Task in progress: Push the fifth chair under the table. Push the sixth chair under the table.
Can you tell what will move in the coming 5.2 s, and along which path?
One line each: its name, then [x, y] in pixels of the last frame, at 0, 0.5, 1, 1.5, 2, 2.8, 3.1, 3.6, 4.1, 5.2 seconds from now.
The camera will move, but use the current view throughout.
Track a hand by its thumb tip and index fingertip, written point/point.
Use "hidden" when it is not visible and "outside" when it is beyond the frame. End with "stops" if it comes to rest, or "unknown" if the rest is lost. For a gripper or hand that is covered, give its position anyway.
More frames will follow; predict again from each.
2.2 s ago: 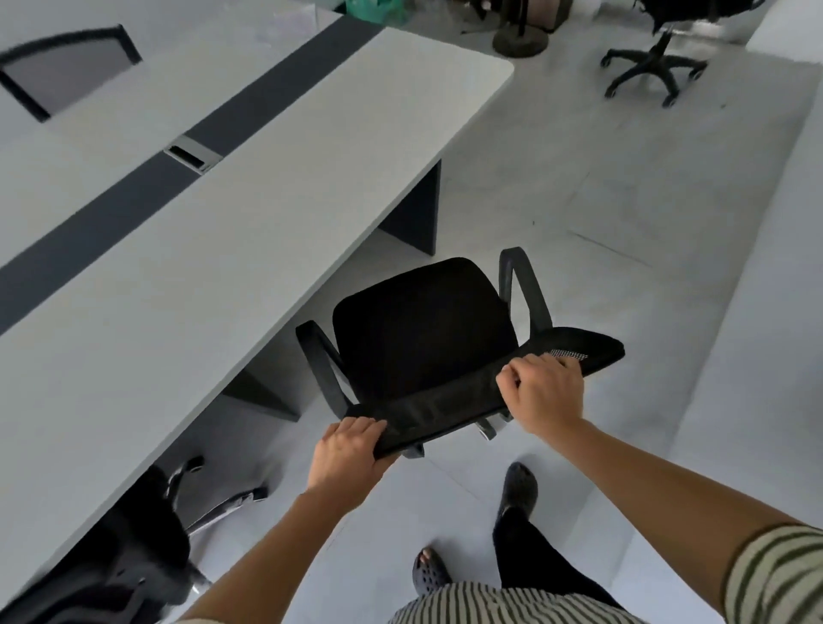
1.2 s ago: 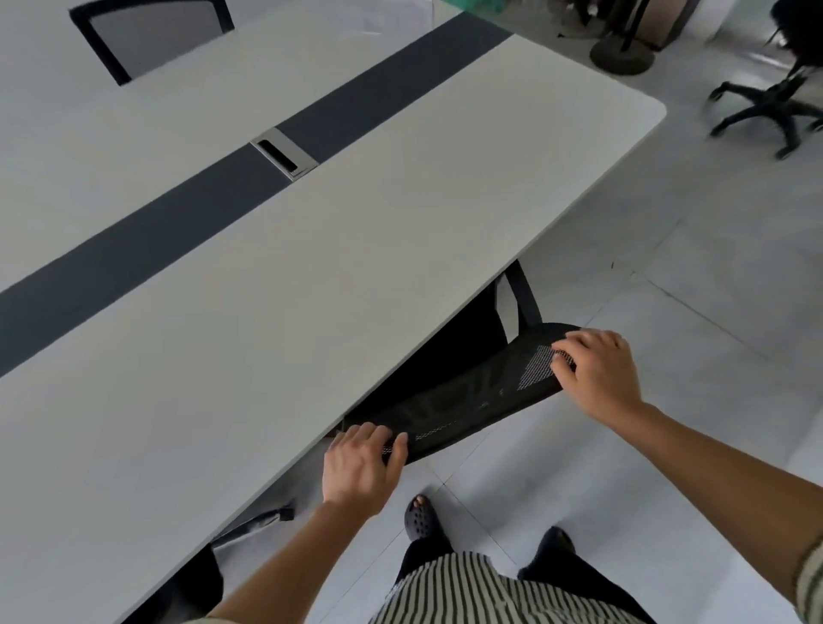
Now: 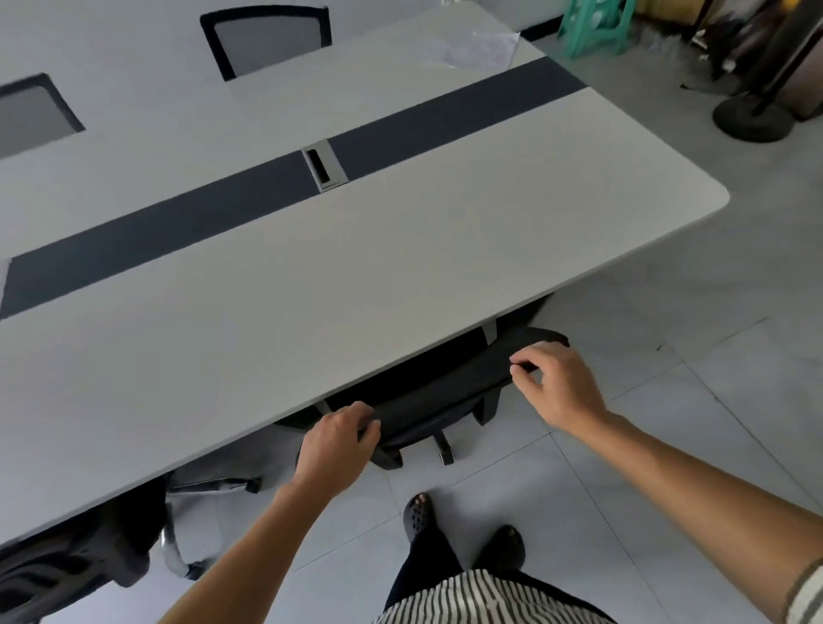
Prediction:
black mesh-back office chair: [437, 386] [467, 371] stops
left hand: [375, 417]/[375, 413] [536, 366]/[544, 364] outside outside outside outside outside outside outside outside
right hand: [516, 365]/[515, 365] [793, 475]/[792, 468] outside outside outside outside outside outside outside outside

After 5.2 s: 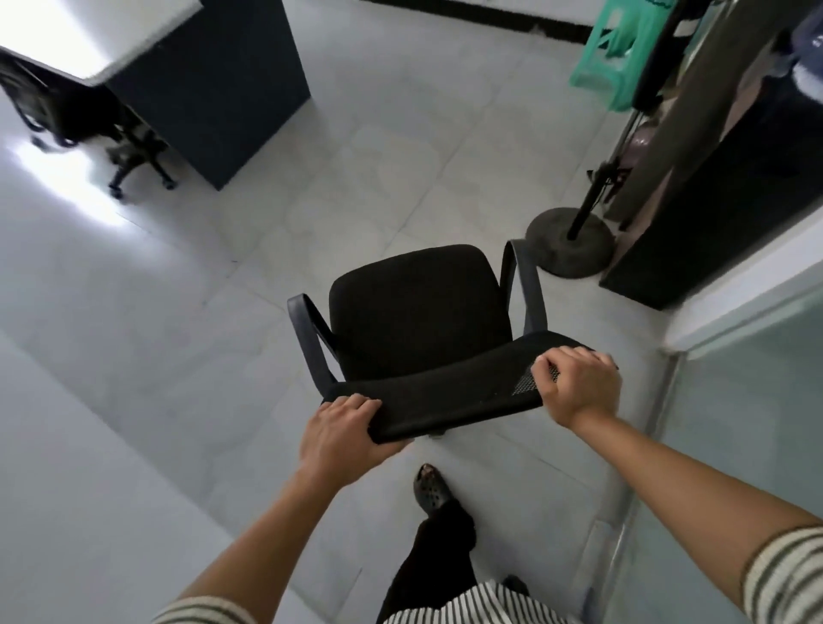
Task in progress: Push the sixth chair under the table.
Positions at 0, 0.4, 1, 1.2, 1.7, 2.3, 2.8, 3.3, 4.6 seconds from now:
black mesh-back office chair: [431, 341] [400, 296] [363, 225] [357, 206] [327, 156] [301, 119] [291, 102] [288, 101] [286, 93]
left hand: [413, 436]/[382, 408] [361, 325]/[341, 312] [324, 188]/[306, 188] [317, 155]/[300, 160] [270, 66]/[259, 76] [243, 24]/[230, 31] [230, 1]/[219, 10] outside/[206, 7] outside
right hand: [545, 357]/[547, 375] [477, 259]/[486, 282] [411, 135]/[420, 152] [398, 101]/[407, 120] [343, 35]/[353, 52] outside/[313, 8] outside outside outside

